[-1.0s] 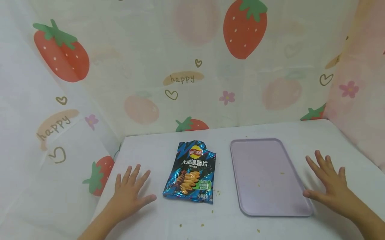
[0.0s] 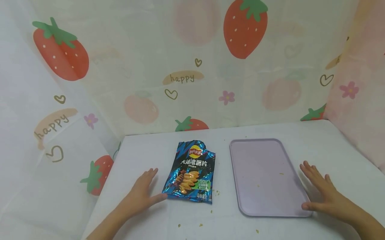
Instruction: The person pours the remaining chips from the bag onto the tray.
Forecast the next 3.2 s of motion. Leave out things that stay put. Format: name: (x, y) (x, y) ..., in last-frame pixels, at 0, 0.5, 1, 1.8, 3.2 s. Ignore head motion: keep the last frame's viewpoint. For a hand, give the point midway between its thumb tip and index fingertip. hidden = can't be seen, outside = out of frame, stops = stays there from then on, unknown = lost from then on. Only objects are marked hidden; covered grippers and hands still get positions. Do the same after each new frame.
blue Lay's chip bag: (191, 173) (191, 173) (191, 173) (191, 172) (207, 150)
left hand: (163, 176) (166, 176) (170, 177) (171, 177) (179, 153)
right hand: (292, 182) (291, 187) (290, 190) (289, 190) unknown

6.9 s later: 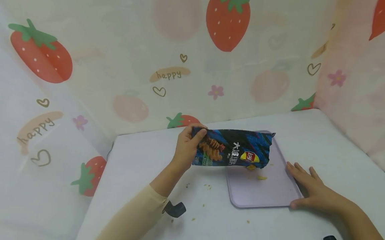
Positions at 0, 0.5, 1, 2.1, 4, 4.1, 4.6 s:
blue Lay's chip bag: (232, 148) (230, 139) (230, 148) (233, 138) (235, 131) (237, 139) (237, 128)
left hand: (206, 131) (200, 122) (203, 125) (206, 119) (207, 110) (210, 113) (209, 108)

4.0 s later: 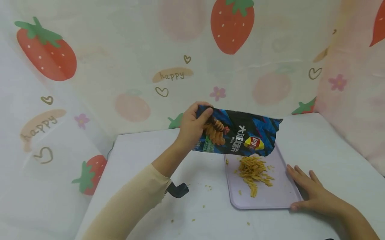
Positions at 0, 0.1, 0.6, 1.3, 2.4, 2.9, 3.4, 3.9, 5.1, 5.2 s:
blue Lay's chip bag: (237, 133) (239, 141) (239, 129) (247, 135) (243, 133) (244, 140) (247, 133) (249, 140) (230, 133) (229, 134)
left hand: (210, 111) (213, 114) (212, 109) (220, 112) (220, 110) (223, 114) (223, 113) (228, 117) (199, 110) (197, 110)

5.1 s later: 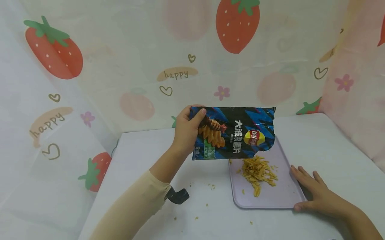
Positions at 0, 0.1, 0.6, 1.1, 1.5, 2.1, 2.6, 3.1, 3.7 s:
blue Lay's chip bag: (233, 133) (233, 133) (221, 135) (201, 143) (195, 149) (190, 157) (190, 159) (195, 165) hidden
left hand: (203, 109) (201, 109) (187, 115) (170, 127) (163, 137) (161, 148) (165, 152) (170, 164) unknown

